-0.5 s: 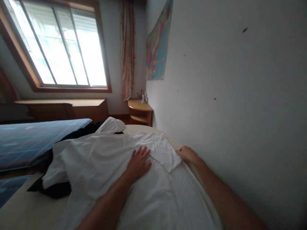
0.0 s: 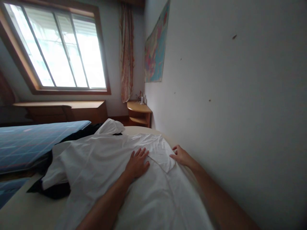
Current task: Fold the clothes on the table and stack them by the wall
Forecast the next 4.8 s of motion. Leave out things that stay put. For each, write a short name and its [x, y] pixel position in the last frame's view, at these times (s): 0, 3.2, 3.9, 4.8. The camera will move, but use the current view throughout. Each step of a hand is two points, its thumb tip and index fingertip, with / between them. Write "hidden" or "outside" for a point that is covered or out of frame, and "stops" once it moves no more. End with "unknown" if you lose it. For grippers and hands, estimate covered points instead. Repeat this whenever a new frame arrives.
white T-shirt: [132, 179] [123, 174] [127, 172] [131, 172]
left hand: [147, 163]/[149, 152] [143, 142]/[143, 139] [152, 147]/[150, 142] unknown
right hand: [171, 156]/[172, 151] [150, 191]/[142, 185] [145, 182]/[147, 163] [152, 180]/[152, 163]

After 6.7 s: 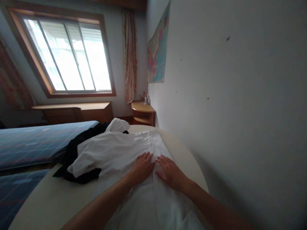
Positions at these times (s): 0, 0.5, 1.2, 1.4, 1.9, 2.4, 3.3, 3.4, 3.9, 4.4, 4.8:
white T-shirt: [134, 172] [135, 171] [137, 171] [140, 174] [141, 171] [138, 166] [138, 164] [138, 164] [140, 164] [144, 165] [143, 167]
left hand: [154, 164]/[154, 156] [160, 187]/[164, 170] [176, 218]/[185, 209] [190, 227]/[198, 217] [165, 204]/[168, 181] [155, 193]/[159, 174] [154, 193]/[159, 173] [153, 189]/[159, 174] [156, 196]/[159, 176] [155, 196]/[161, 178] [108, 144]/[103, 137]
right hand: [157, 172]/[155, 163] [160, 161]/[157, 157] [151, 150]/[152, 144] [156, 153]/[156, 146] [152, 148]/[153, 143] [141, 144]/[143, 139] [139, 139]/[142, 136] [139, 139]/[142, 135] [144, 141]/[146, 137] [150, 140]/[153, 135] [149, 139]/[149, 135]

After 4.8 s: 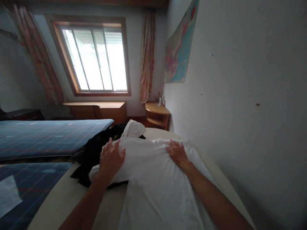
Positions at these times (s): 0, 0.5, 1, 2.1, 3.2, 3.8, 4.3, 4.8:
white T-shirt: [159, 180] [159, 181] [160, 183] [168, 191] [169, 191] [167, 185] [165, 182] [167, 184]
left hand: [124, 150]/[119, 142] [108, 146]/[105, 143] [129, 143]/[127, 141] [120, 178]/[126, 171] [129, 183]/[134, 179] [128, 188]/[140, 185] [132, 182]/[137, 183] [133, 181]/[137, 178]
right hand: [167, 148]/[167, 143] [140, 155]/[142, 147] [142, 145]/[140, 147] [156, 165]/[158, 164] [150, 189]/[146, 189] [147, 145]/[149, 148] [143, 144]/[141, 136] [154, 148]/[156, 144]

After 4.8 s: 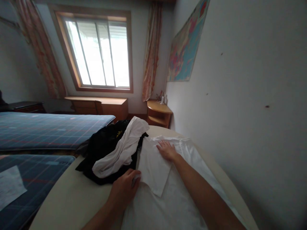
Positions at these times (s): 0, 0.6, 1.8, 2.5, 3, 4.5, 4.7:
white T-shirt: [170, 181] [171, 183] [180, 184] [187, 183] [187, 181] [184, 173] [183, 175]
left hand: [137, 177]/[141, 174] [139, 174]/[141, 167] [147, 187]/[153, 179] [188, 193]/[194, 187] [193, 210]/[192, 188] [185, 202]/[182, 176] [184, 202]/[181, 177]
right hand: [157, 145]/[159, 142] [157, 153]/[160, 147] [145, 154]/[144, 143] [171, 147]/[166, 138] [171, 146]/[169, 140] unknown

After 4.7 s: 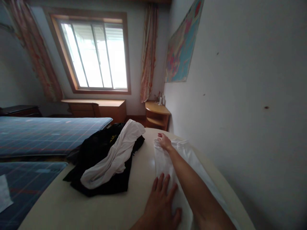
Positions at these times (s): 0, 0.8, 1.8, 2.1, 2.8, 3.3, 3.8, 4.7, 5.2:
white T-shirt: [180, 181] [181, 189] [170, 179] [169, 177] [171, 178] [171, 177] [172, 183] stops
left hand: [180, 214]/[177, 185] [177, 205]/[172, 182] [169, 175]/[164, 167] [165, 180]/[165, 178] [169, 174]/[167, 165] [170, 165]/[170, 165] [168, 177]/[170, 178] [170, 180]/[171, 182] [172, 178]/[179, 176]
right hand: [158, 138]/[157, 135] [173, 181]/[168, 169] [169, 159]/[166, 157] [169, 158]/[165, 155] [172, 162]/[171, 163] [173, 160]/[171, 154] [173, 177]/[170, 167] [178, 143]/[180, 145] [179, 135]/[180, 140]

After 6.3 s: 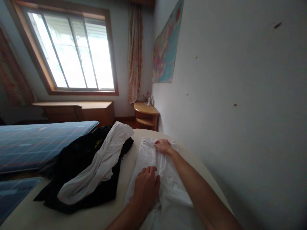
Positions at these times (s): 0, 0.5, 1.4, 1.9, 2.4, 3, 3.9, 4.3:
white T-shirt: [161, 179] [161, 179] [162, 178] [161, 176] [159, 182] [156, 175] [154, 189] [154, 206]
left hand: [156, 176]/[158, 173] [151, 181]/[154, 175] [161, 179]/[156, 166] [162, 180]/[156, 165] [155, 177]/[155, 165] [151, 158]/[151, 149] [141, 197]/[140, 192] outside/[130, 220]
right hand: [155, 145]/[155, 145] [154, 139]/[153, 139] [155, 140]/[154, 140] [142, 146]/[141, 141] [158, 171]/[162, 160] [154, 152]/[156, 146] [159, 203]/[160, 182] outside/[160, 225]

